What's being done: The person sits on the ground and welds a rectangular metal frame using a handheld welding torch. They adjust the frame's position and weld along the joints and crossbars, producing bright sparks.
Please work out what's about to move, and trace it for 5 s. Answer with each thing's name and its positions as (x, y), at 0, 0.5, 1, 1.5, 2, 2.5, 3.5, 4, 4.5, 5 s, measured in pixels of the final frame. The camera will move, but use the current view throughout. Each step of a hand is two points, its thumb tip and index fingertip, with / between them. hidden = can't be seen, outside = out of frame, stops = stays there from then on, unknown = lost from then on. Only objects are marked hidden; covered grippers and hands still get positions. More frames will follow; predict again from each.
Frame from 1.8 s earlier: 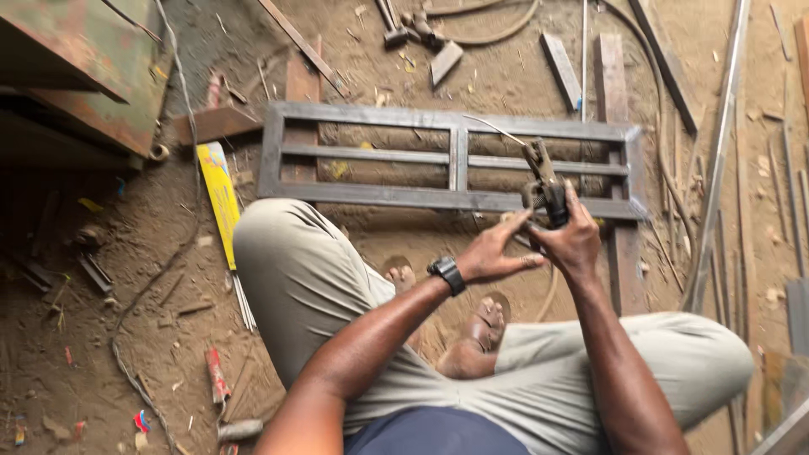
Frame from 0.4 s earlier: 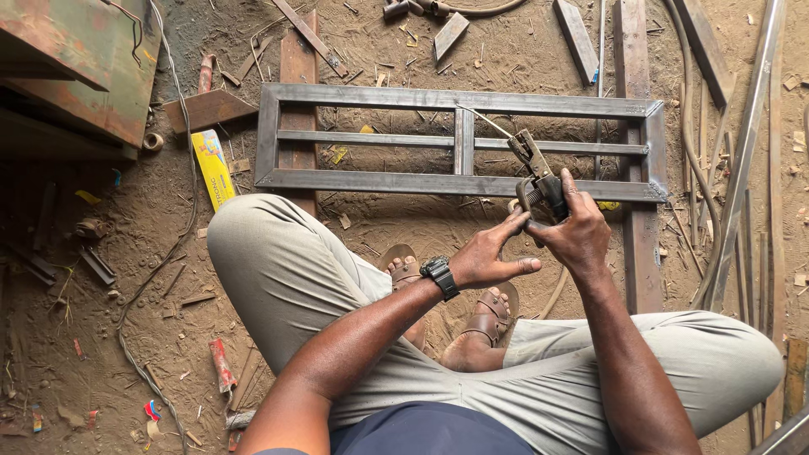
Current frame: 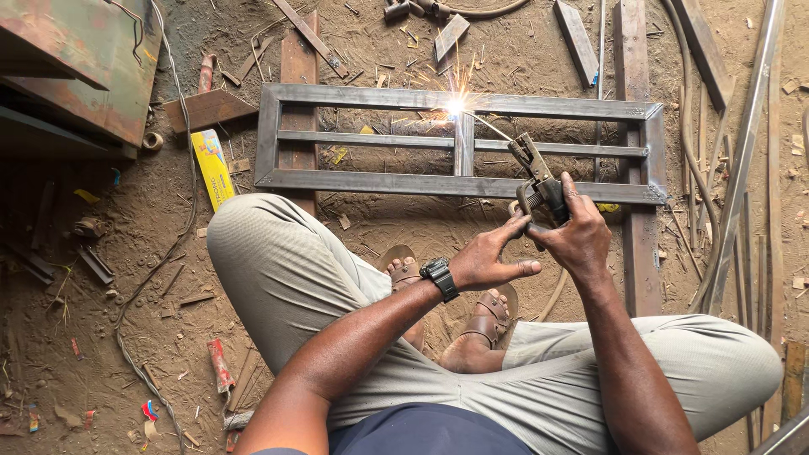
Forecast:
welding electrode holder with rod: (541, 179) (540, 180) (540, 179) (541, 181) (589, 203) (548, 177) (544, 178) stops
right hand: (523, 227)/(569, 174) (522, 225)/(568, 174) (521, 225)/(566, 174) (523, 227)/(568, 176) (586, 192)/(576, 198) (528, 217)/(574, 171) (523, 221)/(570, 175) stops

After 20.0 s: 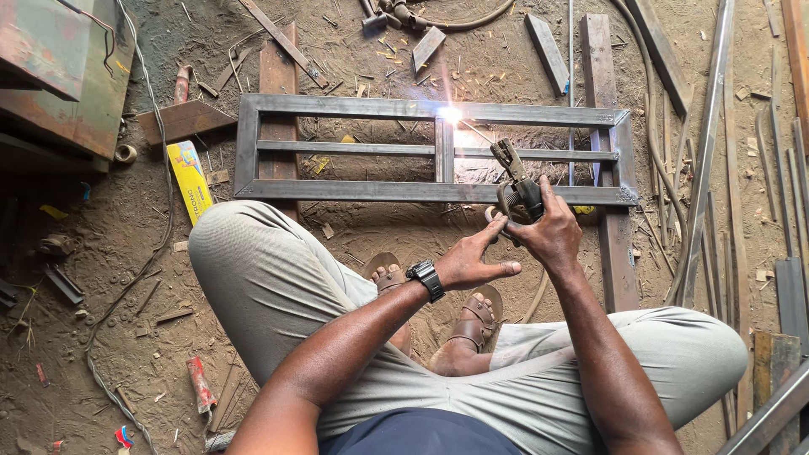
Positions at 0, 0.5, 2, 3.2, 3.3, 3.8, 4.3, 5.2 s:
welding electrode holder with rod: (518, 178) (524, 177) (510, 218) (522, 210) stops
left hand: (516, 272)/(500, 216) (517, 273)/(501, 215) (529, 295)/(499, 247) stops
right hand: (503, 223)/(546, 176) (504, 223)/(550, 176) (499, 267)/(536, 214) (505, 258)/(548, 212) stops

